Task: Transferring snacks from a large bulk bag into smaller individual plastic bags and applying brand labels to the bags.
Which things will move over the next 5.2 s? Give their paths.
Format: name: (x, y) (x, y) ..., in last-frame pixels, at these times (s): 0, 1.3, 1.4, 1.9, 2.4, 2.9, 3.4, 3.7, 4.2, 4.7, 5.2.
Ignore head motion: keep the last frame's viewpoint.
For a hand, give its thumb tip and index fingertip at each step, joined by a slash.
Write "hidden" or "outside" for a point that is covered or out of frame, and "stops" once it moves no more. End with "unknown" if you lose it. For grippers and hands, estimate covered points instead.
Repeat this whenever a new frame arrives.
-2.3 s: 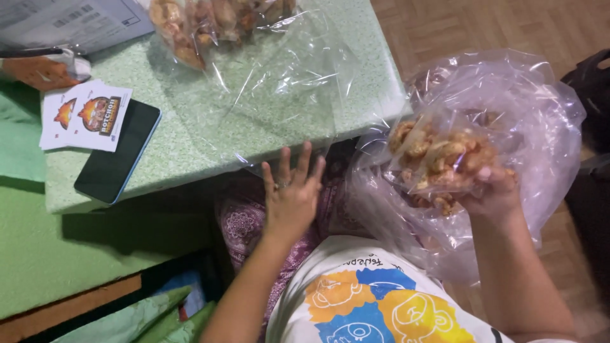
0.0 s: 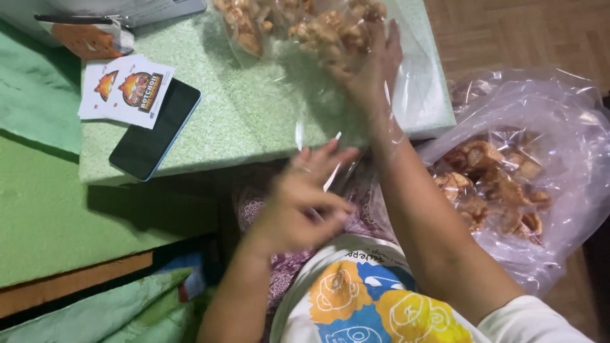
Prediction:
large clear plastic packaging bag: (319, 71) (307, 67) (309, 68) (316, 64) (316, 62) (313, 68) stops
bunch of clear snack packets: hidden hidden hidden hidden hidden hidden hidden (500, 198) (493, 194) (510, 184) (521, 202)
left hand: (332, 204)/(345, 191) (320, 52)/(299, 25) (322, 53)/(297, 26) (324, 52)/(299, 26) (316, 52)/(301, 23) (316, 62)/(304, 32) (420, 128)/(435, 93) (458, 226)/(499, 192) (454, 189)/(455, 160) (496, 198)/(485, 183) (449, 208)/(449, 180)
right hand: (325, 66)/(363, 18) (328, 49)/(378, 12) (322, 64)/(382, 17) (377, 121)/(372, 99) (331, 97)/(323, 57) (367, 128)/(352, 111) (527, 187)/(513, 166) (523, 208)/(511, 191) (510, 220)/(524, 196) (514, 204)/(525, 168) (568, 203)/(559, 197)

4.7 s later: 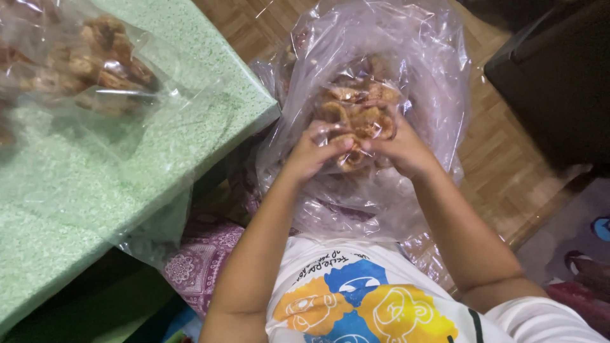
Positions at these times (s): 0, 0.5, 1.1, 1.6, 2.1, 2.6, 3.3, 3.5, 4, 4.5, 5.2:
large clear plastic packaging bag: (86, 119) (86, 119) (86, 119) (85, 132) (55, 145) (28, 129) (25, 131) (7, 141) outside stops
bunch of clear snack packets: (355, 129) (382, 134) (345, 150) (281, 174) (114, 164) (27, 161) outside outside outside stops
left hand: (350, 148)/(343, 133) (333, 169)/(321, 142) (246, 205)/(240, 193) (94, 238)/(80, 210) (63, 259)/outside (108, 241)/(90, 209) (136, 234)/(139, 204) (125, 244)/(131, 216) outside outside outside
right hand: (363, 148)/(366, 101) (418, 114)/(412, 111) (363, 150)/(354, 144) (312, 133)/(296, 132) (131, 175)/(131, 137) (21, 163)/(36, 115) (20, 130)/outside (59, 179)/outside (136, 241)/(141, 245) outside outside

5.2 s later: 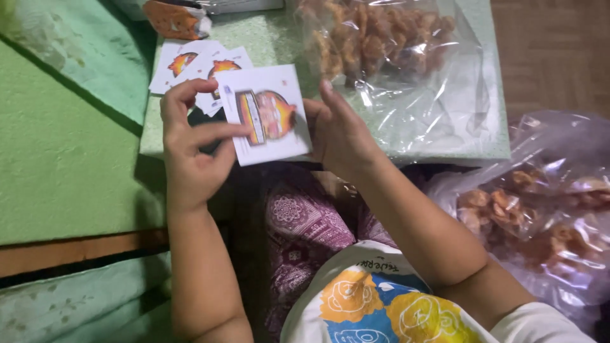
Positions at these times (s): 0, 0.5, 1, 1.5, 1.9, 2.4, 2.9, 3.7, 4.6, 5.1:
large clear plastic packaging bag: (391, 67) (391, 67) (414, 56) (423, 49) (406, 41) (401, 55) (397, 58) (399, 49) (391, 66) (391, 66)
white Botchon brand label: (265, 114) (469, 68) (407, 143) (391, 45) outside (374, 20) stops
left hand: (235, 129)/(248, 125) (389, 188)/(405, 179) (388, 139)/(411, 119) (412, 149)/(445, 123) (398, 146)/(433, 120) (397, 167)/(429, 149) (370, 173)/(401, 166) (437, 168)/(462, 155) (523, 213)/(553, 219) (567, 211)/(545, 168)
right hand: (323, 94)/(281, 107) (499, 78)/(484, 87) (425, 136)/(415, 147) (436, 70)/(411, 60) (438, 12)/outside (361, 118)/(340, 105) (329, 107)/(327, 97) (370, 85)/(365, 80) (420, 169)/(413, 150) (556, 249)/(608, 237)

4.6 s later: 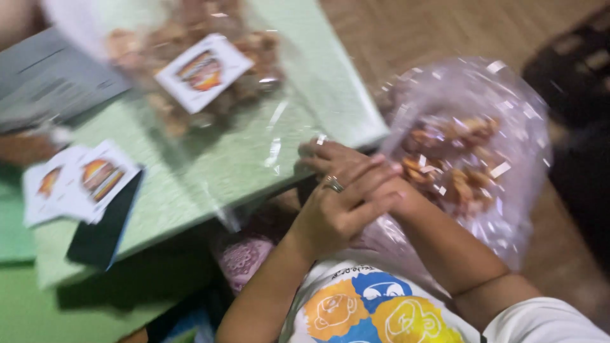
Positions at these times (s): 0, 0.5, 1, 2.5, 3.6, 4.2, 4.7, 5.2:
large clear plastic packaging bag: (219, 105) (219, 105) (219, 105) (219, 105) (219, 105) (245, 121) (245, 111) (241, 108)
bunch of clear snack packets: (462, 162) (479, 153) (479, 153) (426, 199) (310, 242) (352, 208) (299, 147) (279, 101)
left hand: (375, 200)/(400, 194) (456, 156)/(425, 126) (448, 144)/(438, 120) (410, 236)/(367, 156) (331, 283)/(294, 241) (273, 243)/(273, 238) (221, 194)/(228, 178) (213, 207)/(237, 191)
right hand: (316, 177)/(302, 164) (465, 191)/(496, 165) (487, 199)/(495, 172) (442, 215)/(441, 197) (338, 246)/(322, 211) (379, 232)/(355, 193) (296, 188)/(311, 144) (267, 130)/(293, 91)

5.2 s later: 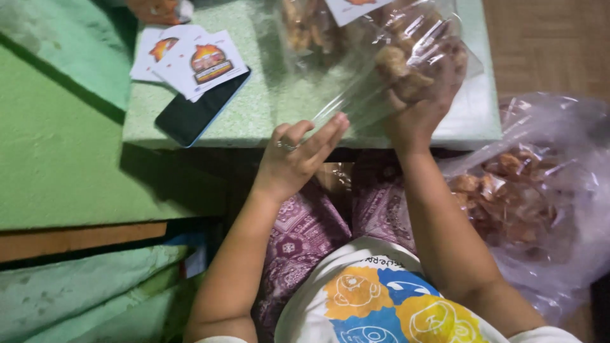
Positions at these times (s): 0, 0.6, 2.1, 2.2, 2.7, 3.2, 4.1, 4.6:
large clear plastic packaging bag: (372, 48) (369, 44) (371, 49) (367, 53) (363, 37) (369, 37) stops
bunch of clear snack packets: (417, 55) (400, 56) (403, 62) (405, 62) (408, 67) stops
bunch of clear snack packets: hidden hidden hidden hidden (606, 161) (603, 178) (565, 205) (521, 219)
left hand: (311, 129)/(345, 122) (335, 137)/(348, 109) (403, 94)/(371, 45) (404, 93)/(373, 44) (394, 96)/(421, 45) outside/(566, 138) (555, 206)/(567, 180) (512, 222)/(520, 192)
right hand: (388, 80)/(444, 47) (379, 71)/(418, 51) (398, 114)/(445, 54) (394, 122)/(438, 60) (488, 226)/(485, 200) (498, 263)/(532, 225) outside/(582, 201) (550, 227)/(563, 216)

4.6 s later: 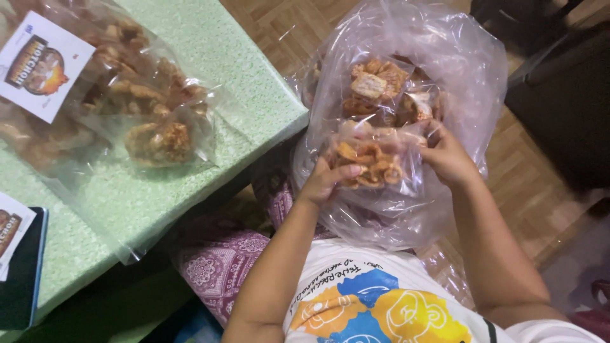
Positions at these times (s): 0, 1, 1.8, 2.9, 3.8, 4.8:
large clear plastic packaging bag: (100, 110) (100, 110) (112, 127) (142, 114) (152, 112) (149, 113)
bunch of clear snack packets: (374, 160) (245, 271) (214, 203) (80, 177) (111, 160) (125, 157)
left hand: (360, 173)/(355, 140) (268, 309)/(222, 260) (91, 247)/(75, 206) (144, 212)/(131, 187) (122, 226)/(65, 209) (141, 171)/(55, 160)
right hand: (403, 147)/(410, 129) (287, 303)/(257, 243) (239, 192)/(224, 172) (109, 195)/(90, 164) (139, 208)/(140, 194) (192, 177)/(197, 130)

